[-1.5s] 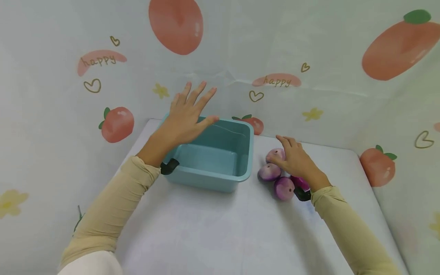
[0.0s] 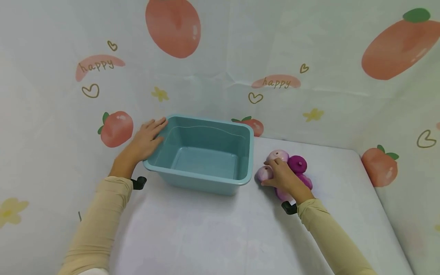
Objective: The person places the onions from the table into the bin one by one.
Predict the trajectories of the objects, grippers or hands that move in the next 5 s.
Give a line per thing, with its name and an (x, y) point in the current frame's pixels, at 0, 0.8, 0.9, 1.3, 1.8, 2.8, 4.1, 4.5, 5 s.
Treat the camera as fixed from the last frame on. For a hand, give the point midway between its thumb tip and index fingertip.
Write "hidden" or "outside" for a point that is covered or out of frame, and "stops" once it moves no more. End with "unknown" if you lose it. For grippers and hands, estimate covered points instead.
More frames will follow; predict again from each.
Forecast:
pale purple onion: (265, 174) (268, 153) (267, 149) (247, 134) (213, 129) (180, 143) (183, 154) stops
right hand: (262, 176) (265, 154) (265, 150) (244, 134) (209, 129) (176, 142) (179, 141) (188, 128) (240, 120)

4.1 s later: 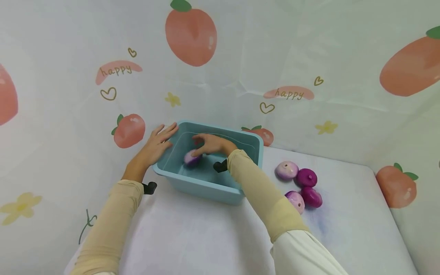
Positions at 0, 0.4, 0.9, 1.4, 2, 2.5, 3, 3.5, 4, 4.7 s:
pale purple onion: (287, 170) (287, 170) (287, 170) (287, 170) (287, 170) (279, 175) (279, 168) (278, 147) (255, 129) (209, 133)
right hand: (189, 146) (199, 134) (251, 128) (284, 151) (280, 163) (274, 173) (274, 166) (273, 145) (250, 128) (204, 132)

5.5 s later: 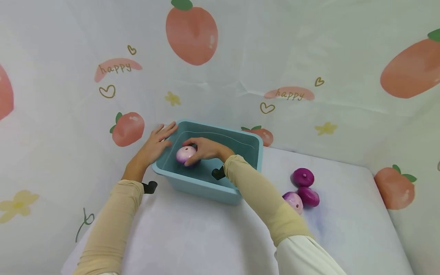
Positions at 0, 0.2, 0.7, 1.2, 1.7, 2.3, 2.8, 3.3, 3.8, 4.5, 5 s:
pale purple onion: (186, 156) (185, 165) (182, 171) (189, 174) stops
dark magenta onion: (302, 178) (302, 178) (302, 178) (302, 178) (302, 178) (302, 178) (302, 178) (302, 178) (310, 181) (312, 177) (313, 161)
right hand: (180, 154) (179, 164) (177, 165) (179, 168) (179, 162) (213, 140) (284, 140) (303, 161) (300, 172) (301, 170) (296, 147)

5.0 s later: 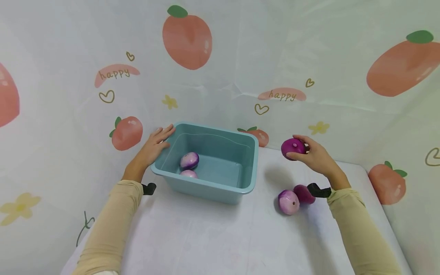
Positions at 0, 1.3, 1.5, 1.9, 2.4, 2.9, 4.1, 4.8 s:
dark magenta onion: (293, 149) (205, 140) (199, 146) (201, 157) (206, 172) (208, 178) stops
right hand: (290, 145) (199, 138) (192, 144) (194, 156) (199, 173) (199, 174) (222, 146) (300, 169)

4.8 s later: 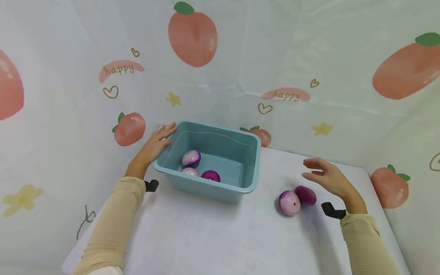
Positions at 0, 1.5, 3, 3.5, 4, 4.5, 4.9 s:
dark magenta onion: (306, 196) (307, 190) (245, 129) (207, 133) (202, 143) (210, 156) (209, 156)
right hand: (303, 169) (305, 185) (239, 125) (200, 129) (194, 140) (203, 153) (202, 151)

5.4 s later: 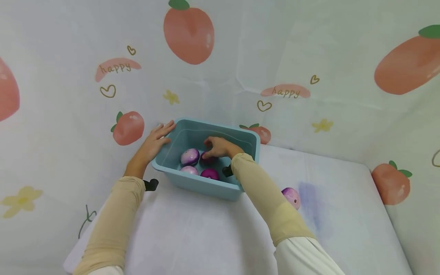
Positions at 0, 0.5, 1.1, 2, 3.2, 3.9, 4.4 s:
pale purple onion: (291, 199) (291, 199) (291, 199) (291, 199) (287, 197) (280, 152) (247, 120)
right hand: (201, 150) (197, 135) (246, 133) (288, 176) (280, 196) (276, 150) (239, 118)

